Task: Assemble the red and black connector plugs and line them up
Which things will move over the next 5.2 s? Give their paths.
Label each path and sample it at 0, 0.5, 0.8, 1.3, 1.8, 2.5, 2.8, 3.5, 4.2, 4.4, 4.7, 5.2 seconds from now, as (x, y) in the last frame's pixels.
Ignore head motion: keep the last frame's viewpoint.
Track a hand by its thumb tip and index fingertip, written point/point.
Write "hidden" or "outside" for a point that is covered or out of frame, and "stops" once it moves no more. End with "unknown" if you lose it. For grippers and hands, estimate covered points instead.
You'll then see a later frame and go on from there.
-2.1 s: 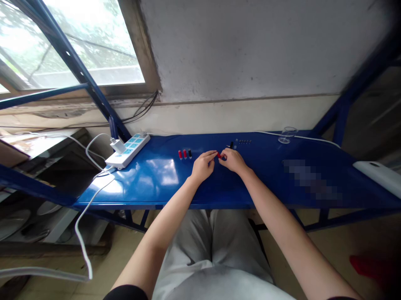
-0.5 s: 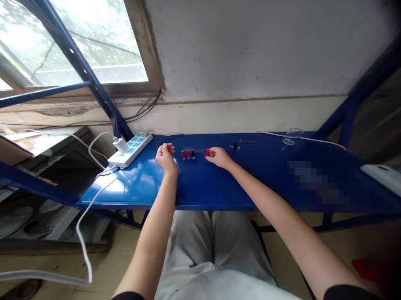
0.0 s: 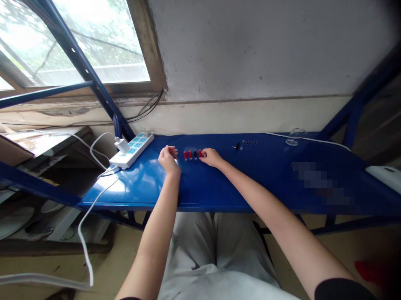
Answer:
black connector plug: (237, 147) (237, 147) (238, 146) (238, 145) (229, 142) (216, 156) (211, 155) (214, 155) (215, 155) (216, 155) (216, 156) (217, 149)
left hand: (167, 147)/(173, 149) (170, 147)/(176, 149) (177, 147)/(183, 150) (203, 155)/(203, 163) (213, 161)/(215, 156) (212, 160)/(216, 154) (208, 157)/(208, 154) (210, 157)/(207, 156) (213, 160)/(210, 157) (213, 160)/(211, 157) (213, 161)/(211, 158) (201, 151)/(200, 150)
right hand: (201, 159)/(201, 159) (202, 160)/(201, 155) (231, 152)/(232, 154) (236, 150)/(242, 148) (225, 145)/(230, 149) (214, 158)/(214, 159) (213, 157)/(216, 158) (218, 155)/(217, 156) (219, 156)/(216, 152) (217, 158)/(215, 151) (217, 158)/(215, 154) (214, 154)/(215, 153)

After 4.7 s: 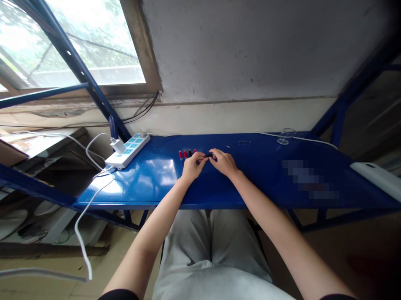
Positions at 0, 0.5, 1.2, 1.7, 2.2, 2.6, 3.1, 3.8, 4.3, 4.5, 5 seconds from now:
left hand: (207, 160)/(205, 157) (194, 150)/(194, 149) (192, 151)/(193, 152) (203, 162)/(200, 168) (201, 160)/(197, 166) (203, 162)/(196, 168) (196, 158)/(191, 165) (198, 157)/(192, 165) (202, 156)/(200, 150) stops
right hand: (211, 157)/(209, 153) (208, 153)/(209, 152) (202, 157)/(204, 157) (214, 157)/(213, 156) (215, 157)/(213, 158) (215, 156)/(213, 157) (206, 160)/(207, 158) (202, 157)/(204, 157) (206, 158)/(207, 158) (207, 159)/(207, 159) (214, 149)/(209, 155)

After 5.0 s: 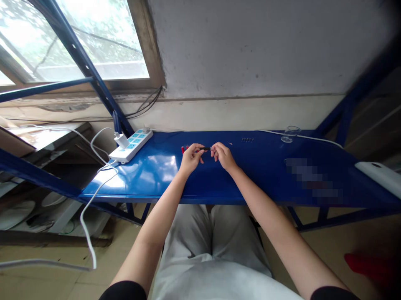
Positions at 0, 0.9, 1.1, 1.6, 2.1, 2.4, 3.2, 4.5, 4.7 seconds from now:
black connector plug: (206, 149) (208, 150) (207, 150) (204, 149) (202, 149) (201, 148) (204, 154) (216, 143) (227, 138)
left hand: (204, 150)/(203, 148) (203, 148)/(202, 157) (202, 147)/(201, 159) (199, 145)/(198, 159) (196, 144)/(196, 159) (196, 144)/(197, 153) (203, 149)/(200, 156) (202, 150)/(206, 154) (205, 152)/(208, 158)
right hand: (216, 145)/(212, 152) (213, 145)/(215, 155) (212, 147)/(214, 155) (210, 149)/(210, 152) (208, 151)/(208, 149) (209, 151)/(205, 149) (205, 155)/(205, 156) (213, 146)/(216, 146) (224, 141)/(228, 141)

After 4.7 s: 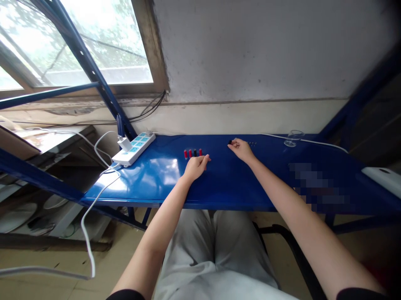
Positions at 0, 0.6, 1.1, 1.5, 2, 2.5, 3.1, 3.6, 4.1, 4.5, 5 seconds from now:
red connector plug: (200, 152) (200, 152) (200, 152) (200, 152) (200, 152) (200, 152) (200, 152) (200, 152) (200, 153) (206, 148) (211, 155)
left hand: (208, 156)/(210, 162) (210, 158)/(211, 165) (210, 158)/(211, 166) (211, 158)/(211, 166) (211, 158)/(211, 166) (206, 154)/(207, 162) (198, 150)/(202, 158) (192, 148)/(198, 157) (193, 148)/(198, 157) (205, 153)/(202, 150) (207, 156)/(207, 154)
right hand: (227, 145)/(231, 145) (236, 145)/(239, 146) (237, 146)/(239, 147) (236, 147)/(239, 148) (241, 149)/(239, 148) (239, 149)/(239, 148) (247, 150)/(249, 145) (221, 156)/(219, 154) (199, 159)/(201, 155) (205, 153)/(206, 152) (214, 156)/(212, 155)

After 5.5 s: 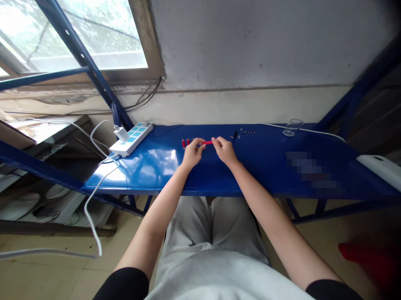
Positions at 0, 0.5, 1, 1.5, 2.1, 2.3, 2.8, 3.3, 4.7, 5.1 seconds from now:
red connector plug: (209, 142) (206, 142) (202, 141) (205, 145) (205, 147) (205, 146) (211, 141) (233, 137) (237, 135) (236, 136)
left hand: (205, 145)/(205, 143) (202, 140)/(203, 148) (198, 137)/(199, 145) (202, 140)/(203, 146) (205, 142)/(204, 145) (204, 144)/(204, 143) (201, 143)/(201, 138) (202, 147)/(204, 144) stops
right hand: (213, 139)/(215, 148) (214, 138)/(216, 147) (208, 144)/(208, 141) (211, 141)/(210, 141) (204, 150)/(206, 150) (203, 152)/(205, 151) (209, 143)/(211, 143) (232, 141)/(233, 142) (236, 139)/(238, 140) (235, 139)/(237, 140)

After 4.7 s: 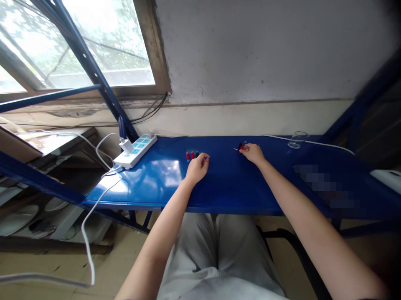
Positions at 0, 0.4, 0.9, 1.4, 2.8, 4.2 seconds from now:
black connector plug: (197, 154) (197, 154) (197, 154) hidden (200, 157) (213, 157)
left hand: (207, 160)/(210, 158) (207, 160)/(210, 159) (208, 160)/(210, 159) (204, 158)/(207, 157) (198, 156)/(200, 154) (208, 154)/(209, 160)
right hand: (241, 151)/(243, 152) (240, 151)/(242, 152) (246, 152)/(246, 153) (243, 153)/(245, 153) (219, 154)/(220, 158) (221, 153)/(221, 163)

